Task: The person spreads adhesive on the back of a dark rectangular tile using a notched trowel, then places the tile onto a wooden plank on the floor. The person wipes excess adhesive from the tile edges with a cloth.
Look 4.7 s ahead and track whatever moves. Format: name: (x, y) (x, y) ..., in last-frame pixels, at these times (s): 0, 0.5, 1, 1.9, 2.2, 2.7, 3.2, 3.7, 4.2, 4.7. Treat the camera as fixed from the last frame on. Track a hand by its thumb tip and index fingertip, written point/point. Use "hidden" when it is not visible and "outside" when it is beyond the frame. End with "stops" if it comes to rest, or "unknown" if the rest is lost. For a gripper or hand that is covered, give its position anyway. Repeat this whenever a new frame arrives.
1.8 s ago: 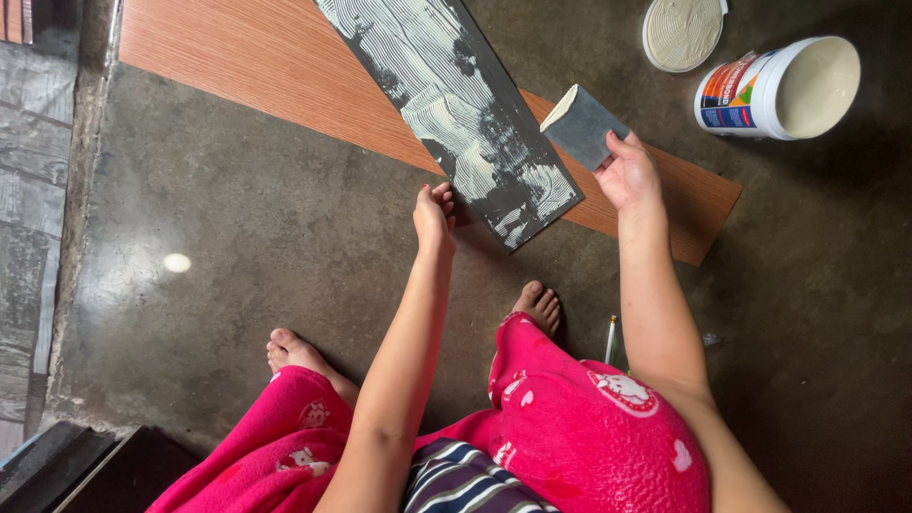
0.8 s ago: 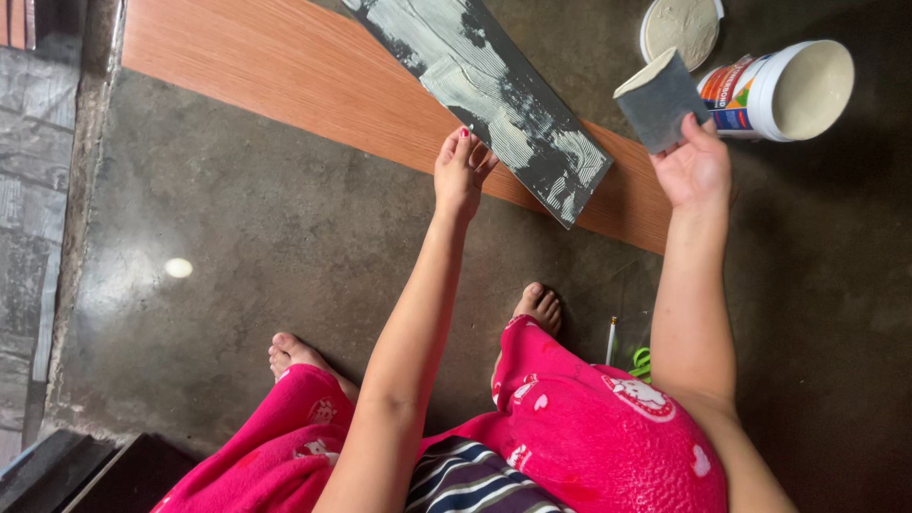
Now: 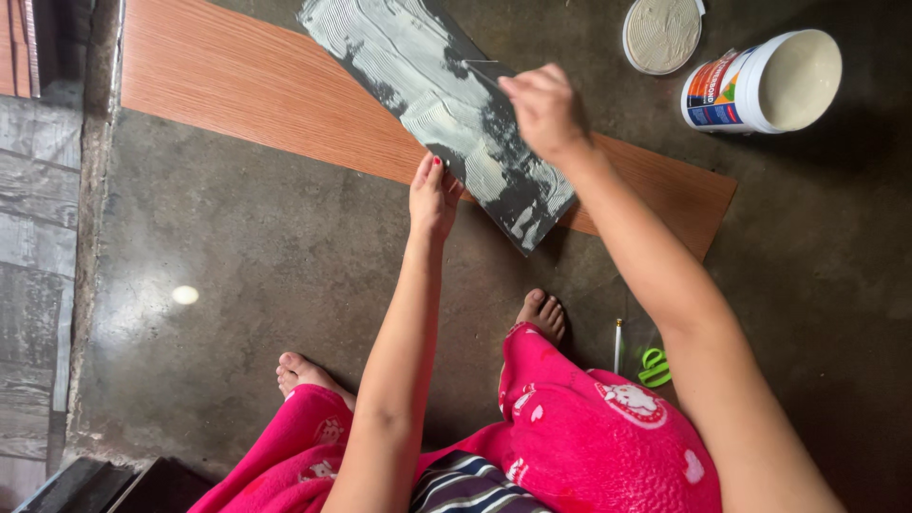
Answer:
dark rectangular tile coated with adhesive: (437, 103) (446, 125) (449, 120) (430, 123) (433, 126) (430, 124) (429, 120) (436, 118) stops
gray notched trowel: (487, 74) (493, 117) (504, 131) (475, 146) (531, 216) (498, 224) (451, 168) (454, 178) (477, 202) (483, 218)
left hand: (439, 162)/(444, 148) (461, 197)/(463, 178) (460, 199)/(459, 177) (435, 197)/(441, 181) (434, 197)/(441, 181) (424, 196)/(437, 179) (406, 194)/(450, 180) (401, 194)/(446, 175) (397, 195)/(440, 172) (395, 191)/(440, 168)
right hand: (514, 95)/(501, 84) (486, 140)/(489, 126) (488, 160)/(491, 132) (494, 175)/(475, 163) (548, 237)/(527, 225) (522, 257)/(502, 242) (471, 200)/(453, 184) (462, 209)/(448, 190) (490, 237)/(474, 219) (500, 252)/(483, 234)

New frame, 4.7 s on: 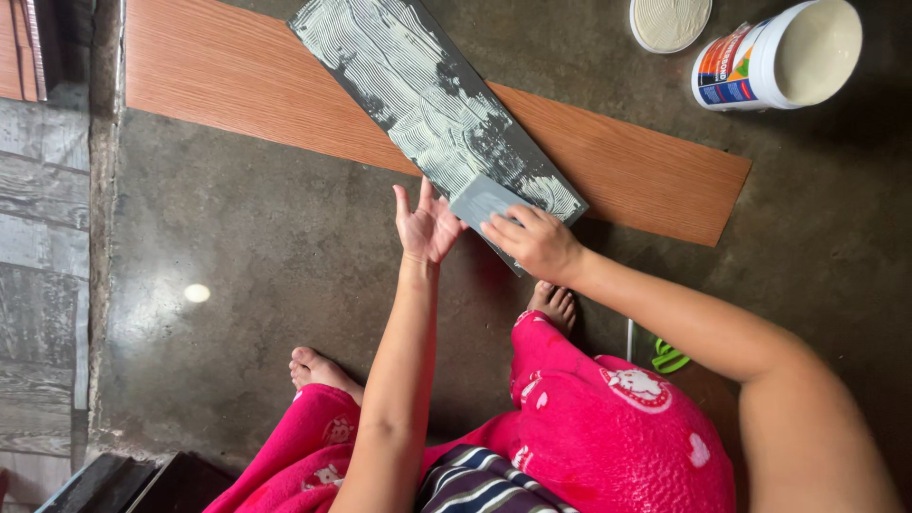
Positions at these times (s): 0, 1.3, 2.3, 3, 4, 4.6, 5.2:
dark rectangular tile coated with adhesive: (435, 113) (433, 83) (430, 88) (412, 83) (417, 99) (425, 98) (433, 90)
gray notched trowel: (486, 205) (513, 209) (541, 228) (545, 204) (478, 185) (505, 174) (529, 160)
left hand: (396, 182)/(441, 156) (450, 164)/(483, 151) (421, 179)/(463, 151) (450, 178)/(476, 165) (437, 175)/(463, 159) (442, 175)/(466, 158) (441, 161)/(482, 141)
right hand: (504, 239)/(486, 221) (542, 249)/(518, 228) (560, 278)/(541, 253) (581, 244)/(555, 224) (481, 170)/(477, 169) (500, 150)/(497, 148) (529, 132)/(527, 128)

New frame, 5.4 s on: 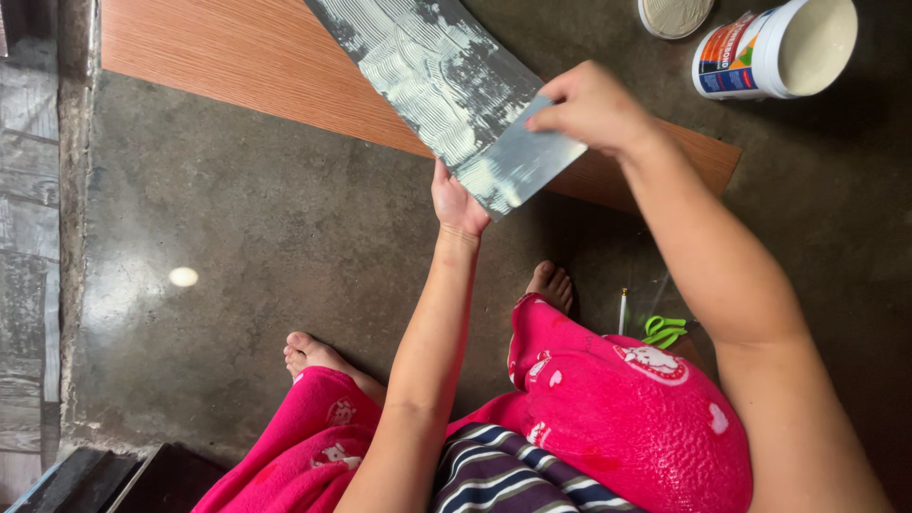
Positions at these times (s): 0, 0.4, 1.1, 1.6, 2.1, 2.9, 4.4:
dark rectangular tile coated with adhesive: (430, 67) (412, 73) (412, 67) (409, 62) (405, 82) (411, 42) (453, 113)
gray notched trowel: (532, 154) (495, 157) (492, 193) (500, 206) (538, 169) (810, 67) (714, 122)
left hand: (442, 150)/(481, 130) (447, 153)/(470, 135) (442, 153)/(464, 135) (435, 162)/(458, 143) (423, 157)/(449, 138) (404, 146)/(433, 125) (437, 147)/(470, 130)
right hand: (532, 121)/(529, 117) (506, 161)/(499, 149) (499, 233)/(487, 215) (520, 231)/(503, 218) (559, 189)/(560, 190) (839, 43)/(856, 46) (773, 100)/(760, 95)

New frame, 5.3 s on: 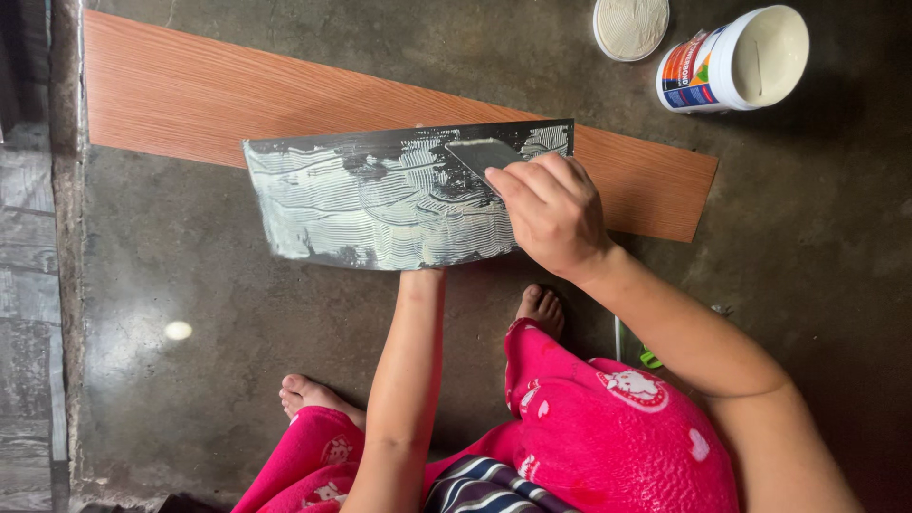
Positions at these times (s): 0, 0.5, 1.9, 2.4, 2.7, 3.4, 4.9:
gray notched trowel: (487, 160) (475, 158) (472, 135) (475, 160) (478, 168) (473, 158) (461, 158)
right hand: (504, 188)/(492, 172) (492, 205)/(472, 182) (499, 189)/(472, 167) (494, 179)/(480, 166) (495, 194)/(475, 176) (495, 199)/(474, 181) (496, 185)/(489, 164)

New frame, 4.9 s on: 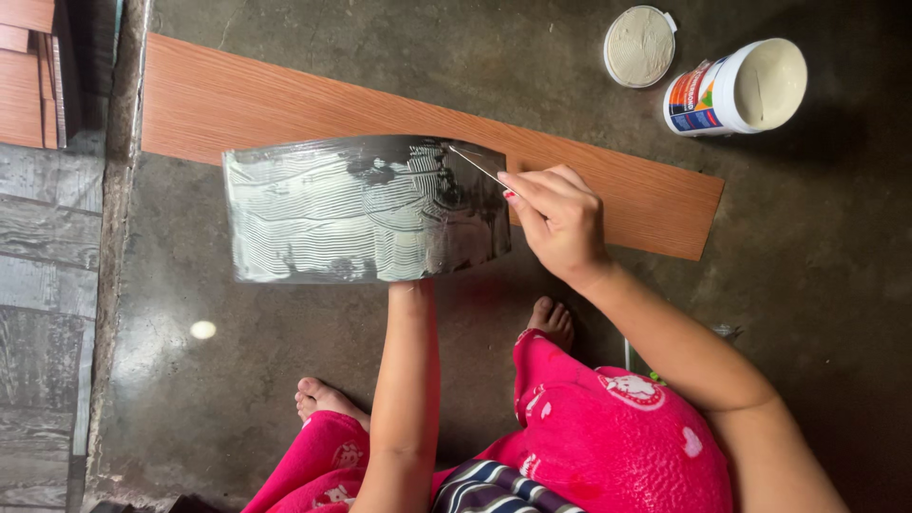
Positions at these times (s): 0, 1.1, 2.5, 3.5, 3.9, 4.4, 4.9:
dark rectangular tile coated with adhesive: hidden hidden hidden (403, 212) (403, 217) (407, 218) (423, 225)
gray notched trowel: (479, 167) (451, 163) (433, 160) (443, 192) (429, 151) (431, 190) (472, 126)
right hand: (511, 192)/(505, 172) (469, 215)/(454, 188) (443, 213)/(425, 186) (457, 229)/(438, 208) (443, 204)/(423, 180) (440, 226)/(421, 201) (511, 136)/(499, 122)

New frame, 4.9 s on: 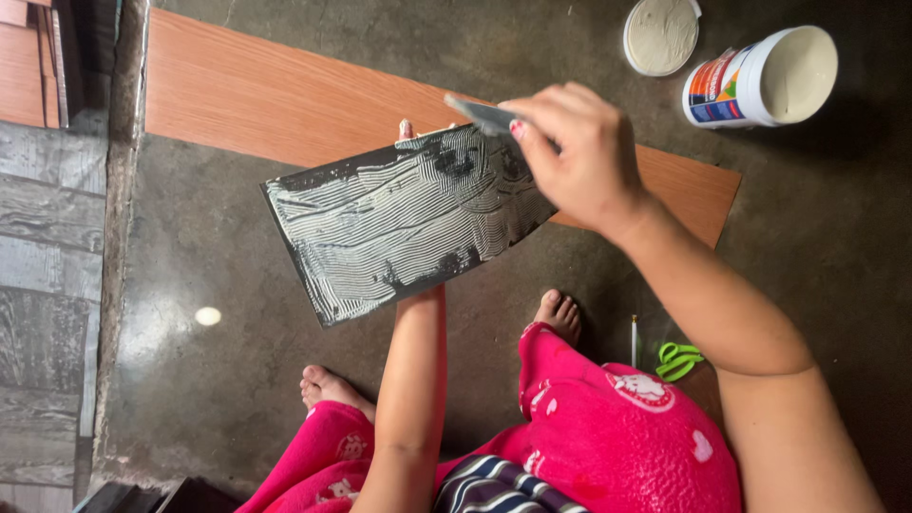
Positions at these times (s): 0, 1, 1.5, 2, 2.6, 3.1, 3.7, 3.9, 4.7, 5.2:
dark rectangular tile coated with adhesive: (425, 214) (448, 209) (450, 219) (458, 221) (456, 216) (469, 206) (477, 168) (491, 152) (503, 148) (502, 146)
gray notched trowel: (484, 115) (474, 99) (418, 166) (413, 204) (416, 216) (393, 200) (454, 198) (490, 185) (455, 204) (452, 198)
left hand: (412, 205)/(419, 179) (411, 205)/(414, 177) (415, 190)/(409, 160) (427, 185)/(422, 152) (409, 184)/(403, 155) (399, 193)/(403, 163) (388, 188)/(427, 171) (405, 176)/(451, 166) (401, 183)/(431, 169) (405, 185)/(434, 173)
right hand: (524, 127)/(513, 112) (459, 68)/(455, 65) (441, 192)/(428, 174) (427, 252)/(409, 228) (434, 253)/(422, 233) (416, 198)/(405, 187) (488, 206)/(473, 192) (505, 171)/(498, 169) (478, 241)/(458, 226) (475, 227)/(452, 212)

